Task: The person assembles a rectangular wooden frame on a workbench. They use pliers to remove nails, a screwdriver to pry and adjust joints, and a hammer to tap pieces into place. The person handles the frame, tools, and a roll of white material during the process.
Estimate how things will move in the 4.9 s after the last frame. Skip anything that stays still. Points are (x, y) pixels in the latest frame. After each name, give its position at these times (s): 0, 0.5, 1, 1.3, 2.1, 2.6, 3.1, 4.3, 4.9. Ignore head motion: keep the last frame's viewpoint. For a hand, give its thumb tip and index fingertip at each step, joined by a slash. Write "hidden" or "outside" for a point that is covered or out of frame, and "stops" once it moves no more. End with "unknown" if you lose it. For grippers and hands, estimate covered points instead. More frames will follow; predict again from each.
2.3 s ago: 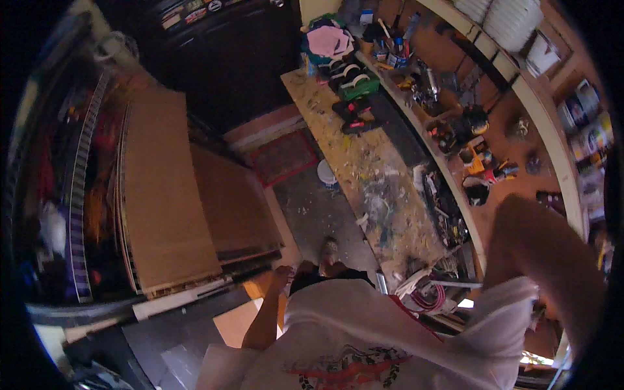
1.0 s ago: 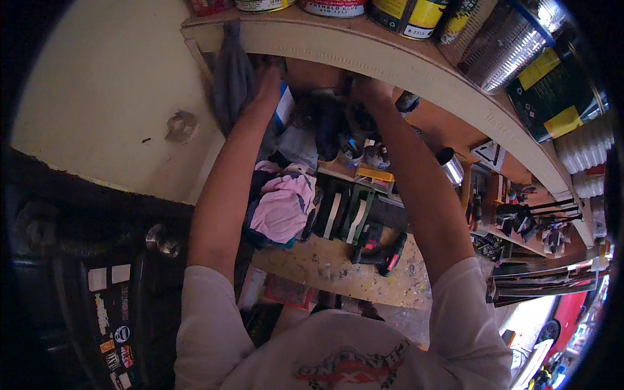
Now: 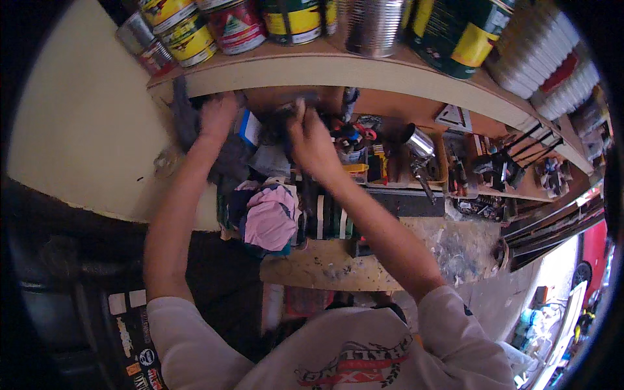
wooden-handled hammer: (306, 161) (401, 271) (471, 305) (499, 328) (531, 343) (548, 339) (550, 342) (554, 341) (553, 350)
dark brown square metal plate: hidden (293, 185) (465, 296) (509, 313) (545, 329) (558, 328) (558, 332) (562, 331) (563, 330)
rectangular wooden frame: hidden hidden hidden hidden (570, 315) (570, 315) (570, 315) (578, 302) (574, 311)
left hand: (228, 101)/(224, 90) (263, 185)/(270, 171) (454, 284)/(452, 280) (509, 294)/(504, 293) (545, 315)/(541, 318) (556, 319)/(552, 320) (572, 280)/(571, 280) (571, 292)/(570, 294) (565, 319)/(565, 317)
right hand: (291, 121)/(299, 117) (392, 270)/(393, 265) (472, 301)/(463, 307) (506, 320)/(500, 316) (537, 340)/(533, 338) (552, 334)/(549, 335) (552, 338)/(548, 342) (557, 337)/(553, 339) (554, 348)/(553, 347)

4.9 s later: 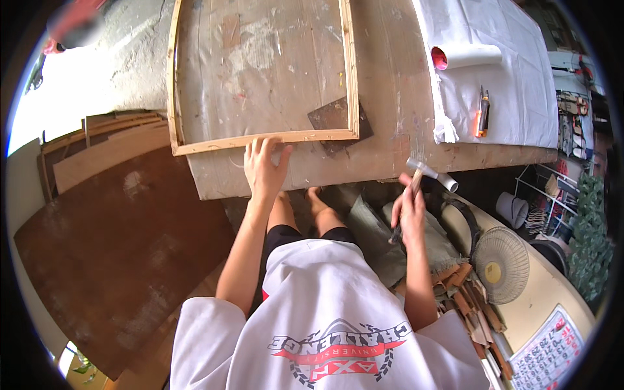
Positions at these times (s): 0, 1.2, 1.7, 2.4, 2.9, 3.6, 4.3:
wooden-handled hammer: (409, 197) (367, 151) (375, 153) (390, 156) (376, 152) (376, 154) (402, 155)
rectangular wooden frame: (261, 58) (266, 92) (266, 90) (266, 90) (266, 90) (266, 89) (264, 80)
left hand: (288, 148)/(282, 143) (342, 160)/(341, 135) stops
right hand: (402, 189)/(398, 185) (383, 172)/(391, 176) (383, 169)/(390, 170) (398, 178)/(399, 180) (391, 172)/(396, 175) (392, 175)/(396, 173) (406, 168)/(409, 176)

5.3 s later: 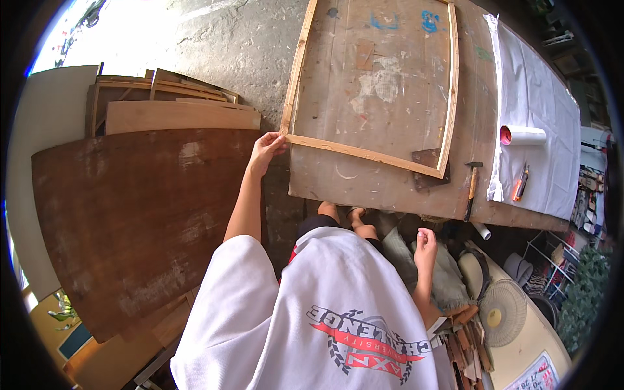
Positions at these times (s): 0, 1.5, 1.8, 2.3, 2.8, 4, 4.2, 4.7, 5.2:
rectangular wooden frame: (375, 83) (428, 37) (430, 36) (427, 41) (390, 64) (374, 86) (374, 86) (374, 86) hidden
white roll with red inside: (524, 136) (524, 136) (524, 136) (524, 136) (524, 136) (518, 130) (517, 122) (270, 283) (248, 360)
left hand: (282, 136)/(283, 136) (396, 200)/(376, 167) (397, 202)/(377, 173) (388, 206)/(371, 175) (296, 170)/(285, 152) (267, 240)/(267, 236) (289, 246)/(289, 242) (289, 267)/(281, 243) (253, 345)/(254, 335)
right hand: (421, 231)/(420, 230) (440, 100)/(450, 83) (430, 80)/(435, 75) (443, 23)/(444, 26) (439, 40)/(444, 39) (504, 118)/(504, 129) (501, 128)/(496, 123) (326, 271)/(306, 243) (274, 244)/(278, 236)

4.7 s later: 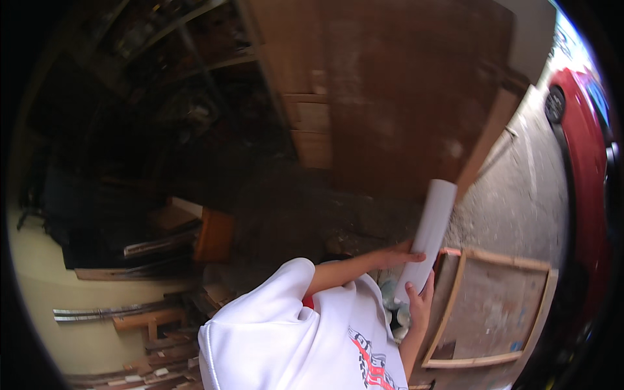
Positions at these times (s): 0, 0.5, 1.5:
white roll with red inside: (426, 241) (247, 154) (165, 128)
left hand: (423, 255)/(429, 245) (258, 161)/(267, 165) (177, 135)/(182, 142)
right hand: (410, 285)/(427, 266) (381, 218)/(384, 220) (176, 133)/(179, 128)

